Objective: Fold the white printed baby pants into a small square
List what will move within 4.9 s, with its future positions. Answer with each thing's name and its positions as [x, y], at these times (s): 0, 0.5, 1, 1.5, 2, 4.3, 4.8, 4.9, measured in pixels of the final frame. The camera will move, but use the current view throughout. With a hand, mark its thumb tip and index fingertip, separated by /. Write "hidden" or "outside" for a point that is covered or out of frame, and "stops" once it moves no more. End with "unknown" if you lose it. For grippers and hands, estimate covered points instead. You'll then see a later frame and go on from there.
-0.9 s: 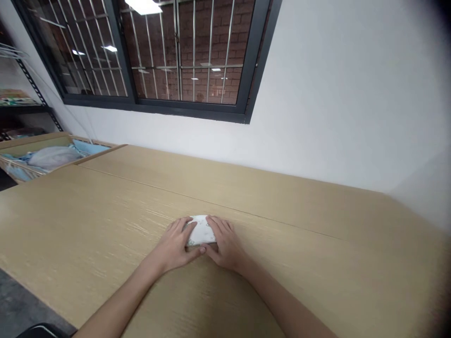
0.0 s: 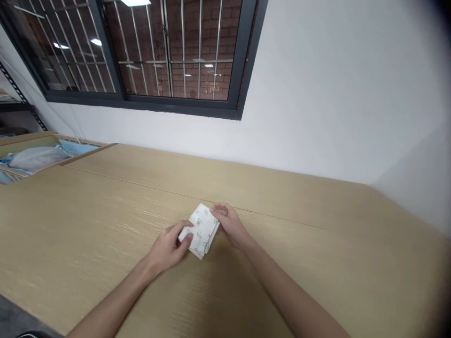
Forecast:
white printed baby pants: [200, 230] [203, 228] [204, 224] [199, 227] [205, 227] outside outside outside
left hand: [191, 234]/[192, 228] [195, 240]/[196, 235] [208, 270]/[215, 249] [211, 271]/[214, 244] [193, 231]/[191, 235] unknown
right hand: [211, 208]/[213, 207] [213, 211]/[215, 203] [186, 251]/[173, 242] [201, 231]/[192, 219] [218, 211]/[216, 198] outside outside/[72, 316] outside/[90, 318]

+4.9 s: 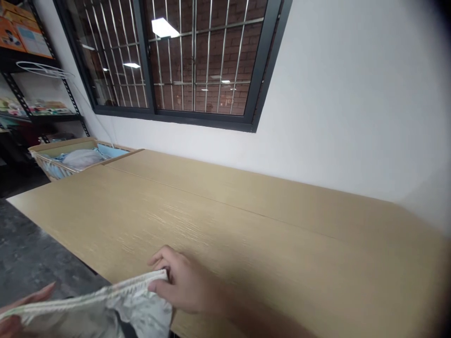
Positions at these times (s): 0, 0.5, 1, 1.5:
white printed baby pants: [102, 312] [208, 268] [217, 249] [214, 235]
right hand: [150, 289]/[147, 268] [243, 228]/[240, 224] [249, 220]/[242, 220] [243, 208]/[239, 208]

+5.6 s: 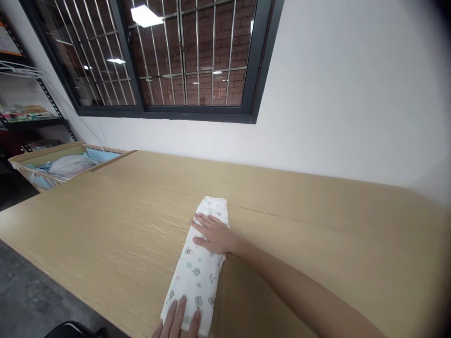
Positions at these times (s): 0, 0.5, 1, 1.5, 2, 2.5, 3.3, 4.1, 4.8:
white printed baby pants: [201, 259] [210, 257] [218, 259] [216, 252] [219, 260] [223, 266] [223, 240] [220, 244] [222, 246]
right hand: [194, 240]/[190, 222] [205, 217]/[203, 202] [207, 236]/[202, 230] [222, 322]/[224, 315] [226, 324]/[225, 325] [245, 296]/[243, 287] [231, 213]/[231, 197] [215, 253]/[204, 233] [231, 244]/[224, 227]

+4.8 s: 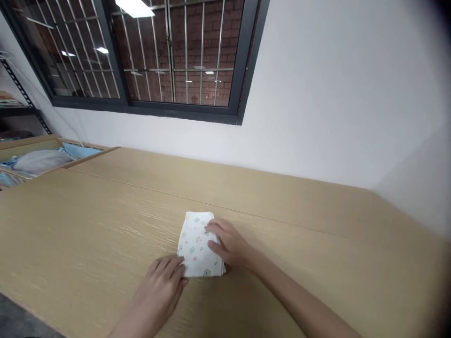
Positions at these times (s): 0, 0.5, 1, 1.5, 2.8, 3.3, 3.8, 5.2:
white printed baby pants: [200, 245] [199, 230] [200, 223] [198, 220] [202, 220] [203, 223] [210, 229] [209, 230]
left hand: [182, 277]/[189, 268] [187, 239]/[183, 239] [187, 222]/[182, 221] [209, 231]/[202, 210] [190, 229]/[195, 217] [195, 223]/[190, 208] [208, 245]/[208, 232] [199, 226]/[191, 233]

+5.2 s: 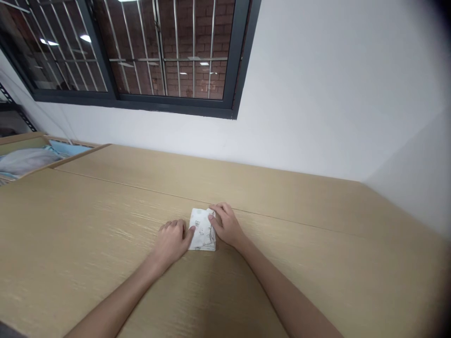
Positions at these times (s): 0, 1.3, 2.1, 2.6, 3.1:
white printed baby pants: [203, 229] outside outside [189, 269] [188, 246]
right hand: [210, 216]/[208, 208] outside outside/[187, 315] [224, 221]/[221, 224] [219, 208]/[216, 209]

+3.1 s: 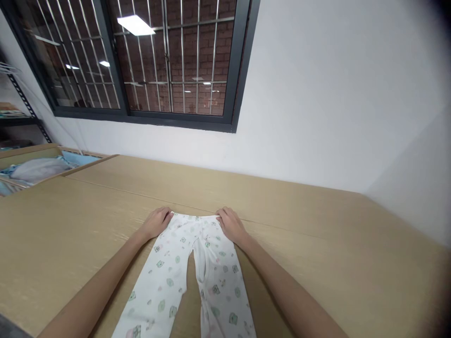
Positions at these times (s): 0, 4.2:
white printed baby pants: [189, 253] [163, 261]
left hand: [173, 212]/[171, 218] [162, 313]/[161, 313]
right hand: [219, 216]/[216, 217] [124, 336]/[113, 298]

